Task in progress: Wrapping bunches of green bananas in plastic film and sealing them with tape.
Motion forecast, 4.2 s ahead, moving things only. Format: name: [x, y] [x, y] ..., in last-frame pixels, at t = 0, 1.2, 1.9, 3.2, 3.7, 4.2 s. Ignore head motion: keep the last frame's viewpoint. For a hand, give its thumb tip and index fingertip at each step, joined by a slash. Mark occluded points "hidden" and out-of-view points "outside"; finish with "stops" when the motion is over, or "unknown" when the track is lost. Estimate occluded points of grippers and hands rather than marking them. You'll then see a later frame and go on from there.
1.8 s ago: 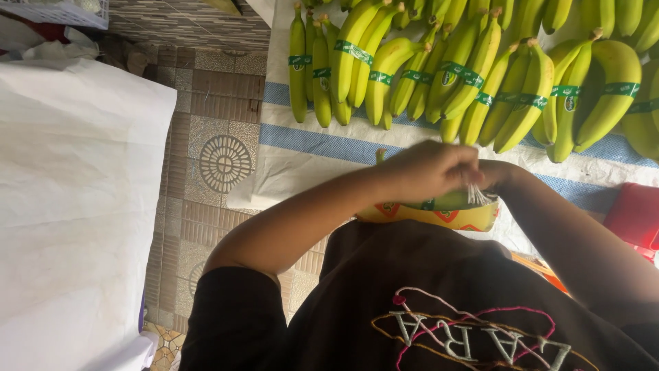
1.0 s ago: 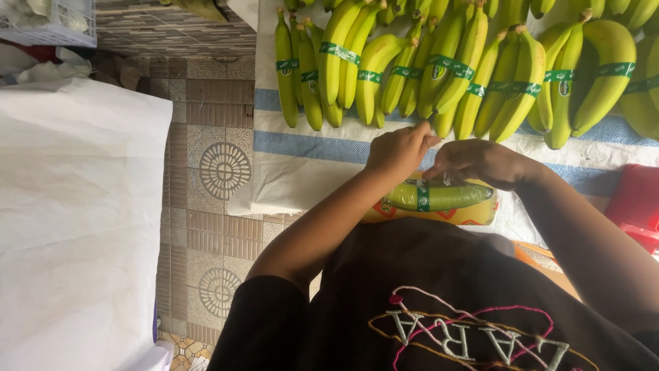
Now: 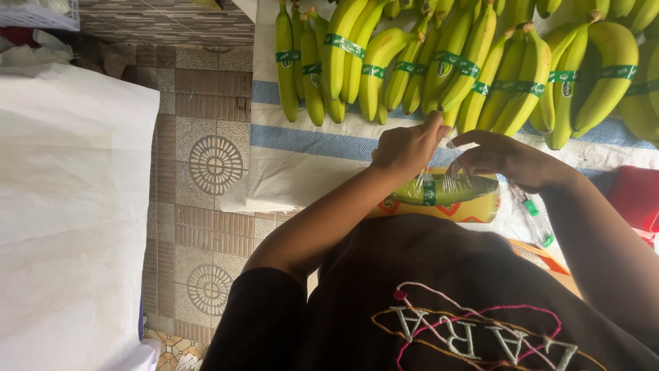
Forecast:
left hand: [447, 134]/[436, 127] [441, 131]/[431, 131] [441, 129]/[432, 131] [469, 179]/[457, 178] [461, 178]/[449, 167] [451, 176]/[447, 164]
right hand: [468, 166]/[451, 150] [462, 155]/[457, 156] [449, 176]/[459, 161] [486, 151]/[507, 139] [477, 164]/[466, 158] [471, 177]/[462, 175]

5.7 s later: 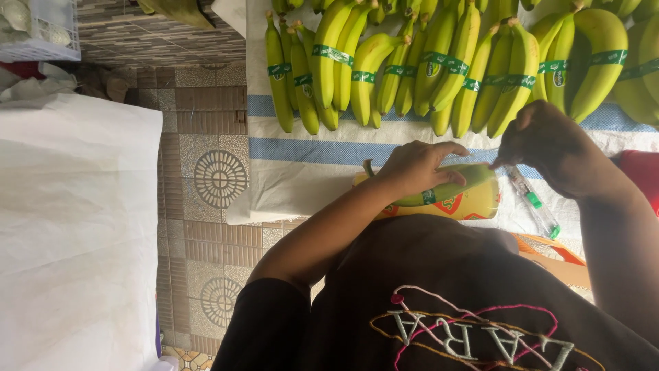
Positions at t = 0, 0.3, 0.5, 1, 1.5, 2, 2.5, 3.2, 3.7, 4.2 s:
green banana bunch in plastic film: [437, 192] [437, 195] [436, 200] [437, 205] [443, 207] [445, 206] [444, 205] [441, 205] [442, 205] [446, 202]
left hand: [466, 182]/[461, 161] [466, 189]/[466, 172] [468, 193]/[465, 179] [469, 188]/[457, 182] [452, 181]/[443, 179] [446, 178]/[440, 180] [447, 180]/[441, 179] [444, 177]/[437, 178] [447, 176]/[440, 177] [450, 174]/[438, 174]
right hand: [517, 147]/[517, 135] [524, 135]/[519, 147] [504, 174]/[500, 184] [464, 159]/[463, 155] [481, 179]/[479, 182] [465, 173]/[461, 178] [480, 177]/[471, 158] [471, 172]/[470, 165] [488, 184]/[482, 184] [521, 159]/[522, 149]

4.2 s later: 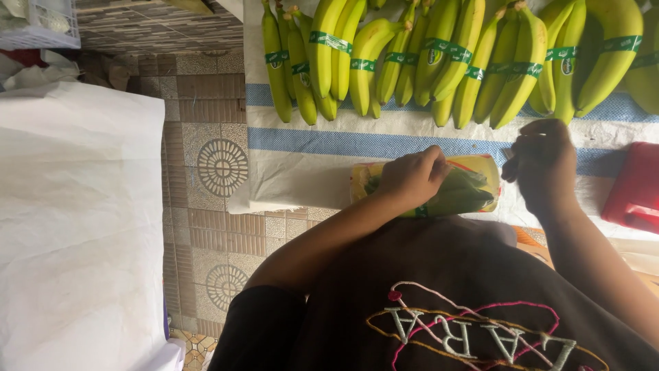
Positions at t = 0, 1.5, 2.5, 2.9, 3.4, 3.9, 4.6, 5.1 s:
green banana bunch in plastic film: [443, 196] [442, 194] [440, 198] [440, 200] [428, 202] [424, 189] stops
left hand: [447, 167]/[435, 168] [443, 163]/[435, 165] [447, 168]/[436, 168] [447, 171]/[436, 169] [441, 164]/[437, 167] [402, 159]/[388, 155] [389, 171]/[397, 170] [409, 171]/[406, 174]
right hand: [521, 152]/[522, 142] [502, 170]/[503, 174] [486, 177]/[483, 177] [477, 173]/[477, 175] [446, 209]/[447, 180] [438, 220]/[442, 164] [440, 217]/[440, 164] [443, 214]/[439, 162]

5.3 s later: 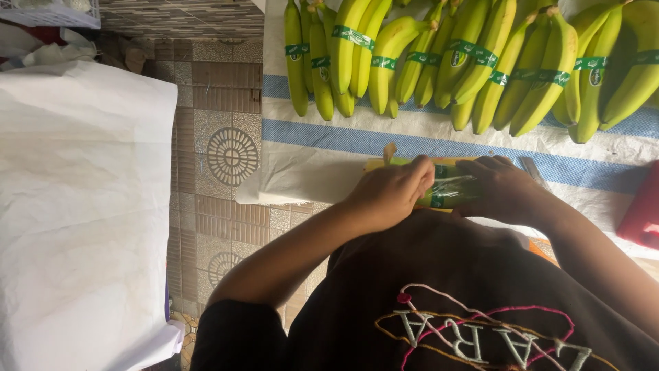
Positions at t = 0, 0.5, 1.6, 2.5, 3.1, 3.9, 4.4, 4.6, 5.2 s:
green banana bunch in plastic film: [441, 188] [436, 183] [439, 186] [437, 189] [434, 188] [440, 188] [443, 178] [436, 176] [445, 169]
left hand: [420, 180]/[420, 187] [416, 206]/[421, 192] [400, 188]/[397, 189] [385, 142]/[379, 134] [387, 143]/[378, 131] [404, 165]/[401, 146] [397, 143]/[394, 157] [395, 144]/[396, 158] [386, 179]/[376, 174]
right hand: [458, 216]/[457, 165] [457, 216]/[459, 165] [458, 217]/[458, 169] [456, 221]/[462, 177] [450, 219]/[462, 169] [469, 198]/[455, 175] [469, 195]/[463, 166] [446, 212]/[446, 153] [454, 172]/[469, 172]

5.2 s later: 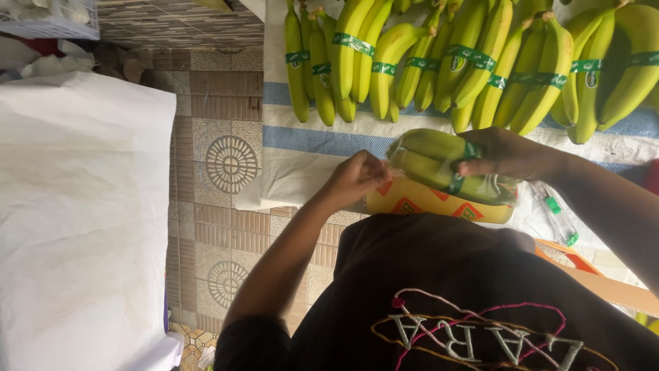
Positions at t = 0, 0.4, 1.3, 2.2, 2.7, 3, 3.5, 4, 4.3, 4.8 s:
green banana bunch in plastic film: [449, 168] [458, 177] [473, 168] [455, 153] [458, 136] [458, 133] [443, 120] [438, 110] [447, 66] [445, 37]
clear and green utility knife: [555, 209] [555, 209] hidden [587, 222] [525, 229] [528, 216] outside [497, 200] [396, 199] [562, 208]
left hand: [390, 179]/[380, 175] [370, 156]/[373, 160] [444, 187]/[465, 153] [434, 152]/[430, 164] [438, 133]/[437, 156] [437, 131]/[441, 159] [424, 117]/[433, 149] [417, 109]/[433, 139] [430, 62]/[442, 86] [420, 36]/[450, 77]
right hand: [459, 170]/[473, 171] [478, 149]/[437, 175] [457, 151]/[455, 186] [573, 247]/[584, 221] [535, 253]/[507, 223] [527, 229]/[491, 199] [623, 207]/[597, 161] [494, 214]/[478, 193] [402, 195]/[393, 182] [563, 219]/[570, 206]

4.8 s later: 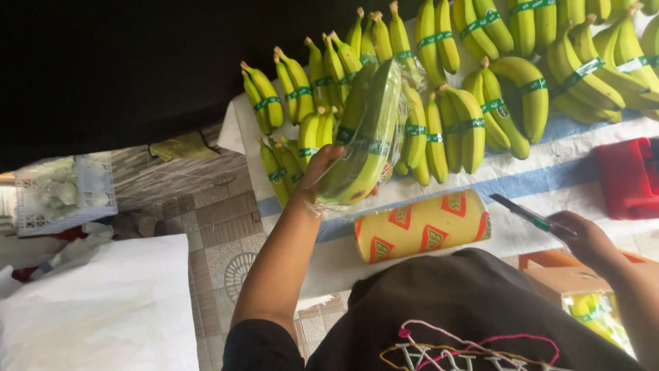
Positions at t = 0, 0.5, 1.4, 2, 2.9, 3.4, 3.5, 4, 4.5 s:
green banana bunch in plastic film: [362, 136] [415, 161] [432, 172] [400, 156] [399, 199] [405, 210] [402, 215] [404, 188] [385, 168]
left hand: [345, 142]/[380, 158] [388, 161]/[423, 145] [397, 173]/[418, 142] [445, 205]/[378, 147] [401, 215]/[408, 176] [400, 240]/[412, 184] [399, 247]/[413, 186] [396, 180]/[430, 178] [356, 148]/[384, 140]
right hand: [550, 226]/[550, 213] [468, 122]/[437, 124] [465, 123]/[444, 123] [431, 162]/[431, 141] [457, 161]/[443, 119] [458, 111]/[457, 122] [442, 125]/[441, 138] [440, 116]/[415, 98] [436, 197]/[442, 159]

